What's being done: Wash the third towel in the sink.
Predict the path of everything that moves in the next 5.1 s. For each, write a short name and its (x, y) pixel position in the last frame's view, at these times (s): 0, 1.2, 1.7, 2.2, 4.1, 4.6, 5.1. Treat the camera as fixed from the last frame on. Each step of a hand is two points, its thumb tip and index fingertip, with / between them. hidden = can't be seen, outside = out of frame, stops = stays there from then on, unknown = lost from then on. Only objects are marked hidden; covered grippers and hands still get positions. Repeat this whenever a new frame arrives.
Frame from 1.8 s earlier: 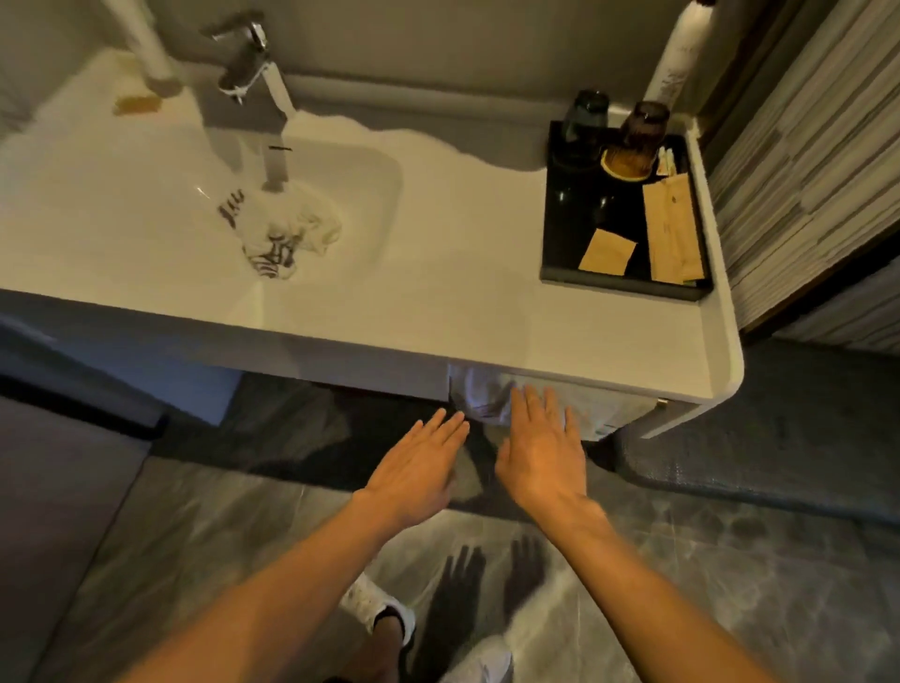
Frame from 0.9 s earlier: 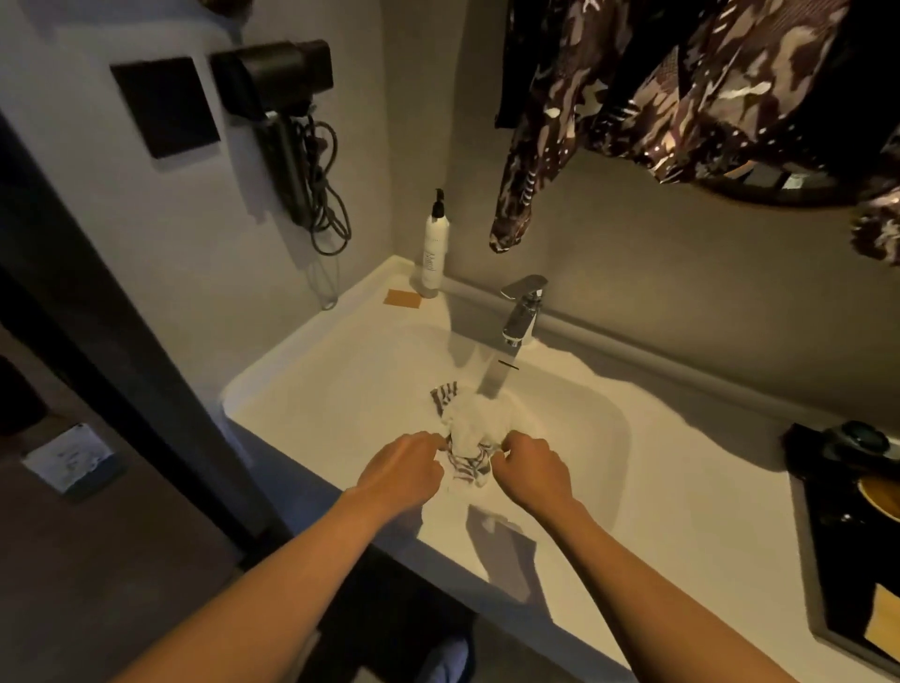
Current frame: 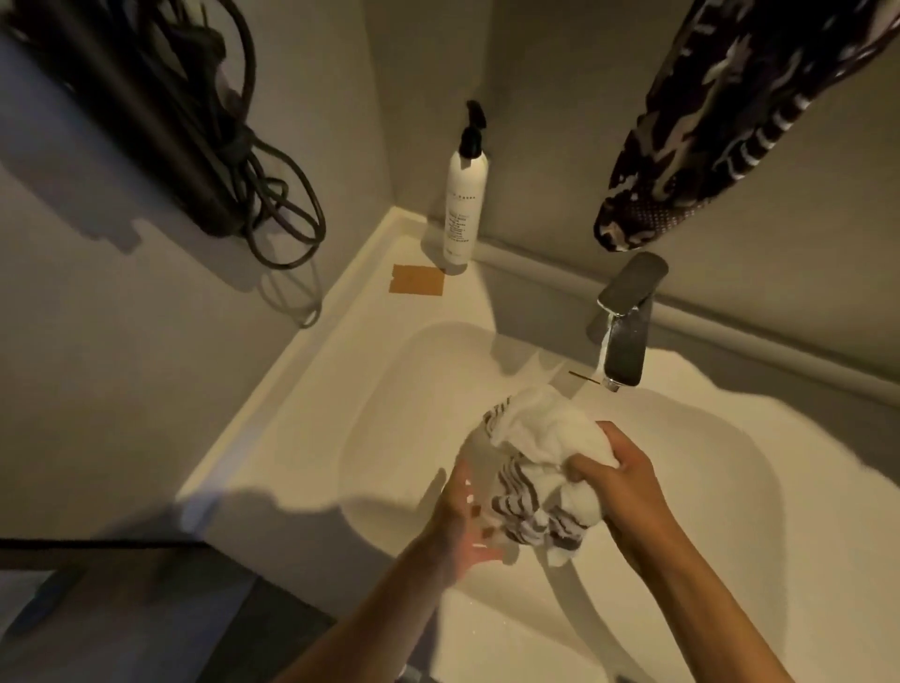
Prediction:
white towel with dark stripes: (543, 472) (539, 492) (543, 477) (502, 500) (523, 467) (517, 477) (509, 495)
left hand: (478, 455)/(505, 483) (557, 431)/(557, 425) (579, 424)/(571, 408) (551, 471)/(529, 460) (570, 443)/(547, 429) (545, 461)/(527, 450) (541, 478)/(516, 469)

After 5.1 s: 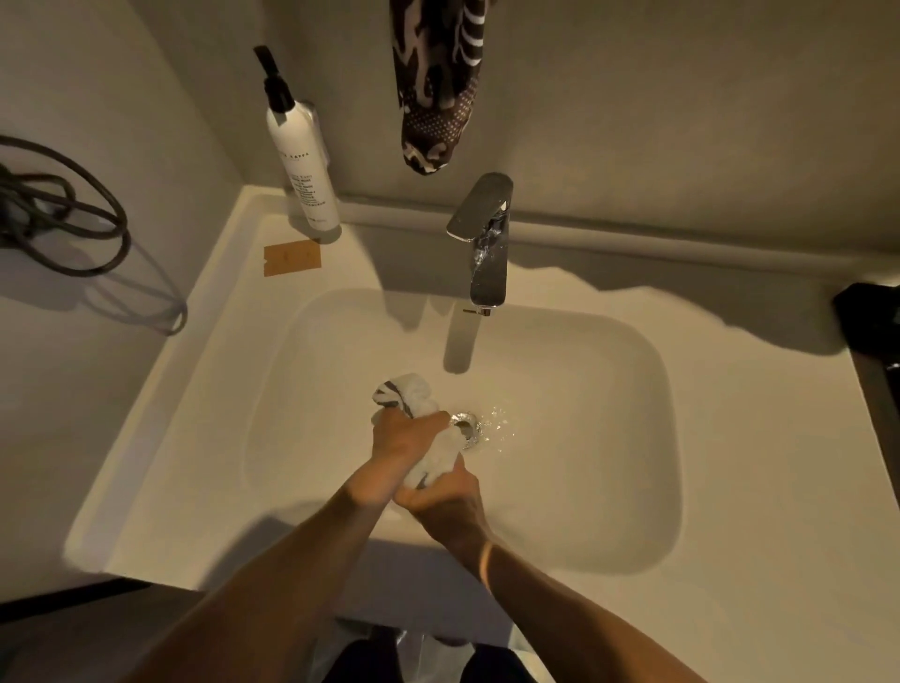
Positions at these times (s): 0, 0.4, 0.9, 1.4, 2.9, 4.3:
white towel with dark stripes: (429, 441) (440, 446) (451, 454) (386, 424) hidden (214, 545)
left hand: (448, 416)/(428, 415) (444, 416)/(450, 421) (410, 383)/(438, 385) (454, 321)/(412, 263) unknown
right hand: (394, 485)/(440, 449) (429, 512)/(457, 455) (488, 445)/(471, 440) (378, 402)/(430, 336) unknown

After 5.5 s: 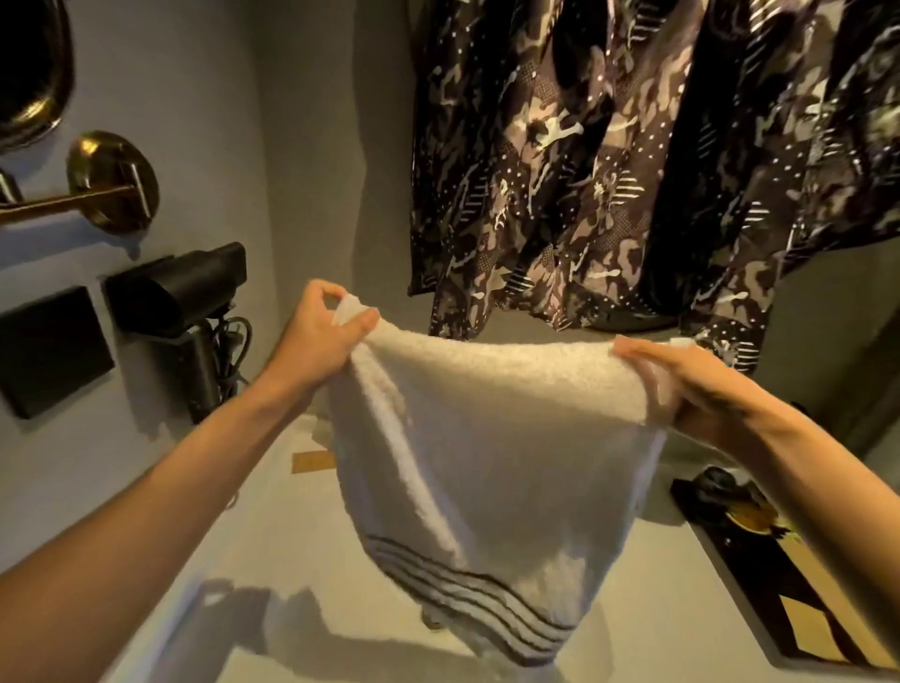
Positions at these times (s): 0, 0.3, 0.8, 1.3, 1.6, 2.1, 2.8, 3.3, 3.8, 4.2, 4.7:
white towel with dark stripes: (499, 472) (498, 423) (484, 443) (492, 362) (490, 378) (523, 369) (509, 435) (489, 331) (505, 412) (526, 352) (516, 446)
left hand: (375, 306)/(354, 292) (363, 305)/(364, 281) (367, 310)/(365, 307) (344, 200)/(332, 232) (384, 139)/(366, 174) (540, 35)/(503, 69) (514, 149)/(489, 176) unknown
right hand: (602, 343)/(599, 360) (646, 375)/(639, 375) (663, 298)/(654, 329) (693, 255)/(702, 297) (696, 261)/(712, 308) (722, 300)/(718, 357) (535, 438)/(518, 411) (668, 332)/(637, 300) (525, 318)/(497, 302) (539, 273)/(531, 274) (645, 347)/(587, 342)

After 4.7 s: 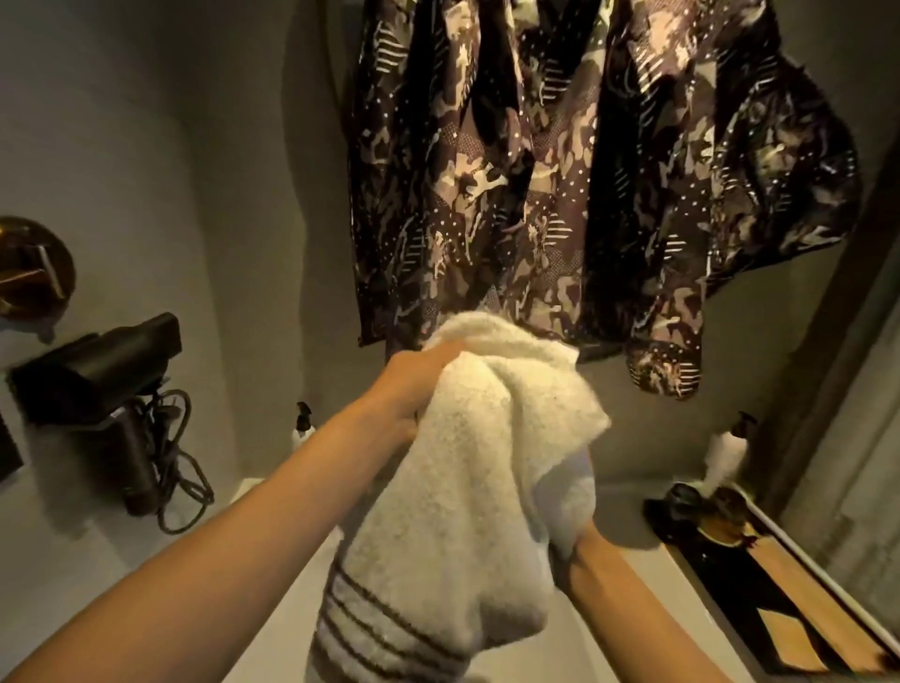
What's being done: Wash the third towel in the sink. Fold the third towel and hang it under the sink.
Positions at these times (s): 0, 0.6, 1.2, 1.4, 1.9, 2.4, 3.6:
white towel with dark stripes: (471, 500) (541, 593) outside outside outside outside outside
left hand: (473, 348)/(470, 361) (495, 533)/(499, 539) outside outside outside outside outside
right hand: (586, 385)/(529, 386) (579, 573)/(575, 560) outside outside outside outside outside

